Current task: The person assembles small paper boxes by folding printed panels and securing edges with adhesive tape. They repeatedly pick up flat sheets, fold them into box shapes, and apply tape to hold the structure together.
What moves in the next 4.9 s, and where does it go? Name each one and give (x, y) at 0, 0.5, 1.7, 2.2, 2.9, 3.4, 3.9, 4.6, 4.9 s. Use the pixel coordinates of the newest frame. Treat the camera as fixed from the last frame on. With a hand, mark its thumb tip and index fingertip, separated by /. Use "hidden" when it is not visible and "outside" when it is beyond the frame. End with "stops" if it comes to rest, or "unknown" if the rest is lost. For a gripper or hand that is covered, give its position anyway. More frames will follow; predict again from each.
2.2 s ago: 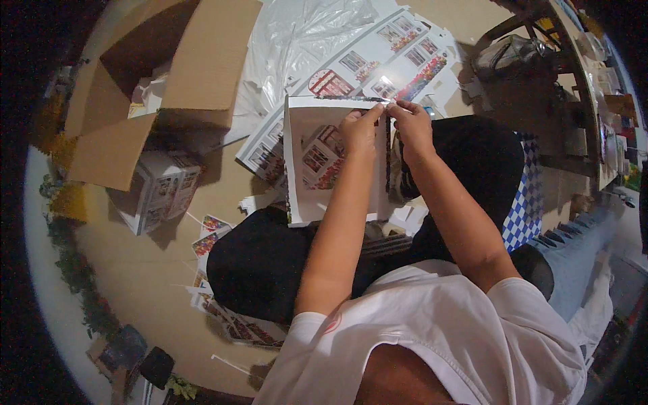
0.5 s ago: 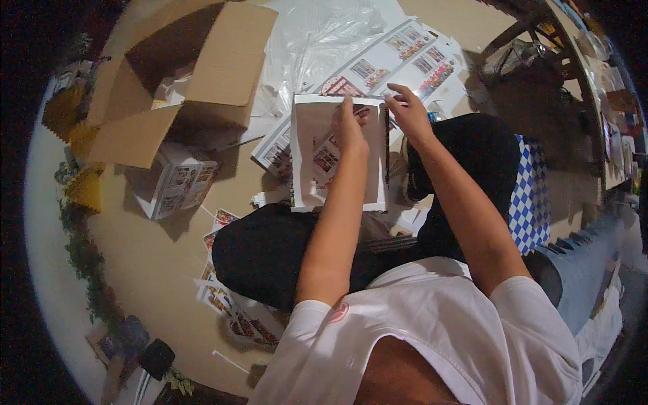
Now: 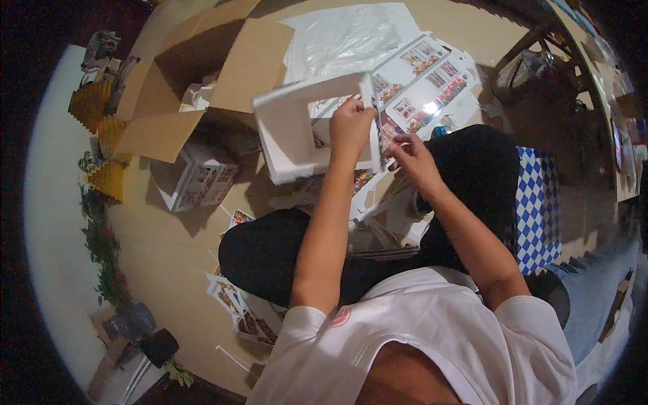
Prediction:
house-printed paper box: (316, 127) (342, 151) (342, 150) (334, 156) (341, 152) (348, 143) (342, 145) (346, 141) (333, 150)
left hand: (371, 114)/(370, 117) (385, 164)/(386, 167) (397, 141)/(396, 144) (375, 118)/(374, 125) (361, 110)/(361, 116) (355, 108)/(355, 114) (350, 111)/(350, 114) (363, 108)/(362, 109) (366, 109)/(367, 115)
right hand: (391, 145)/(394, 142) (408, 141)/(411, 136) (402, 148)/(403, 137) (384, 122)/(386, 114) (495, 128)/(493, 119) (442, 152)/(443, 152) (445, 157)/(443, 160) (443, 158)/(442, 161) (459, 77)/(458, 69)

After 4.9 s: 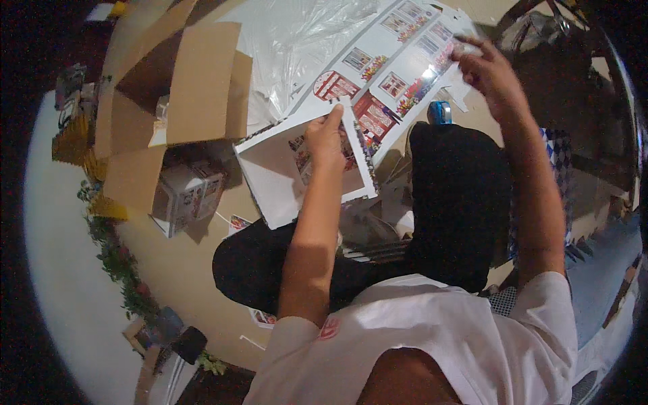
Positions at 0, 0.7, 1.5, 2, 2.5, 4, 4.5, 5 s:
house-printed paper box: (306, 162) (313, 163) (321, 159) (323, 155) (312, 158) (313, 165) stops
left hand: (338, 106)/(341, 112) (350, 103)/(355, 106) (348, 103)/(355, 110) (351, 101)/(358, 109) (301, 111)/(313, 108) (338, 99)/(341, 106) (343, 106)/(346, 112) (348, 113)/(348, 114)
right hand: (453, 56)/(452, 43) (360, 101)/(370, 99) (359, 95)/(368, 100) (359, 104)/(373, 104) (347, 107)/(355, 95) (355, 99)/(350, 97) stops

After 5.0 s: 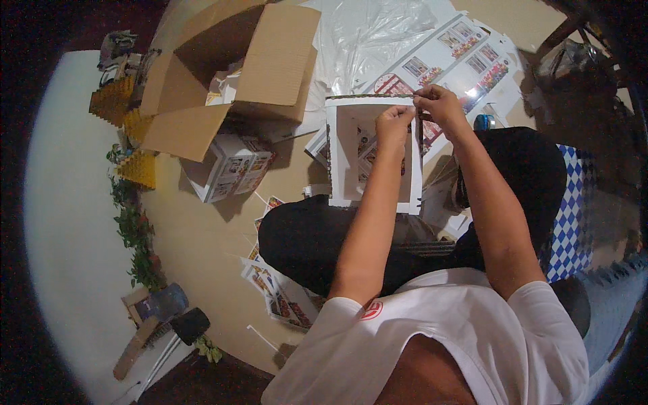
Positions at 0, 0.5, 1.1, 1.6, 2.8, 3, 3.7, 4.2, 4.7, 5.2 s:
house-printed paper box: (374, 153) (372, 151) (382, 142) (373, 143) (375, 148) (378, 146) (374, 147) (370, 142) (378, 140) (378, 141)
left hand: (412, 108)/(411, 110) (407, 104)/(407, 104) (390, 97)/(390, 96) (388, 97)/(388, 99) (404, 98)/(402, 96) (411, 109)/(409, 106) (401, 94)/(401, 97) (396, 94)/(394, 96) (383, 95)/(381, 100) (384, 96)/(379, 99)
right hand: (416, 98)/(417, 96) (417, 101)/(418, 93) (512, 141)/(511, 133) (487, 143)/(486, 140) (404, 88)/(402, 86) (408, 88)/(404, 86) (412, 90)/(403, 85) (473, 101)/(468, 98) (485, 144)/(486, 142) (490, 145)/(486, 146)

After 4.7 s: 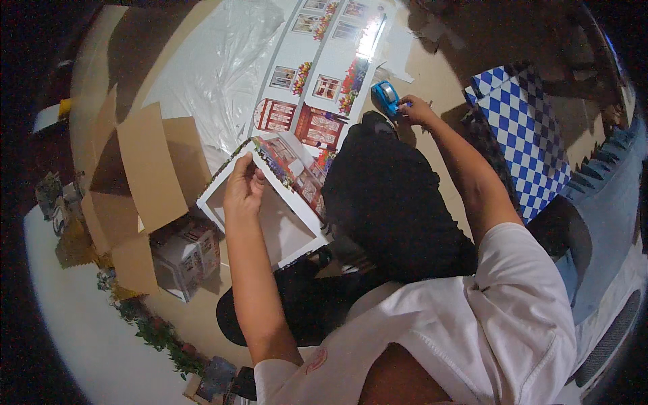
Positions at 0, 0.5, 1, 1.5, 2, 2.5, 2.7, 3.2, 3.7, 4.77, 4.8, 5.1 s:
house-printed paper box: (267, 199) (266, 202) (268, 201) (267, 204) (275, 193) (278, 188) (279, 189) (281, 185) (276, 191) (244, 212) (245, 220) (258, 204)
left hand: (248, 154)/(249, 158) (247, 156)/(246, 160) (247, 156)/(248, 158) (258, 145)/(258, 146) (268, 128)/(270, 132) (264, 132)/(268, 134) (266, 133)/(269, 139) (265, 130)/(271, 131) (263, 133)/(268, 135) (223, 241)/(218, 242) (229, 247)/(221, 249) (251, 248)/(242, 254)
right hand: (397, 107)/(397, 104) (401, 107)/(398, 111) (398, 120)/(397, 122) (330, 50)/(332, 52) (261, 132)/(271, 107) (266, 126)/(277, 103) (269, 123)/(279, 115) (269, 123)/(288, 121) (269, 139)/(278, 130) (296, 141)/(293, 127) (293, 148)/(291, 134) (289, 144)/(289, 134)

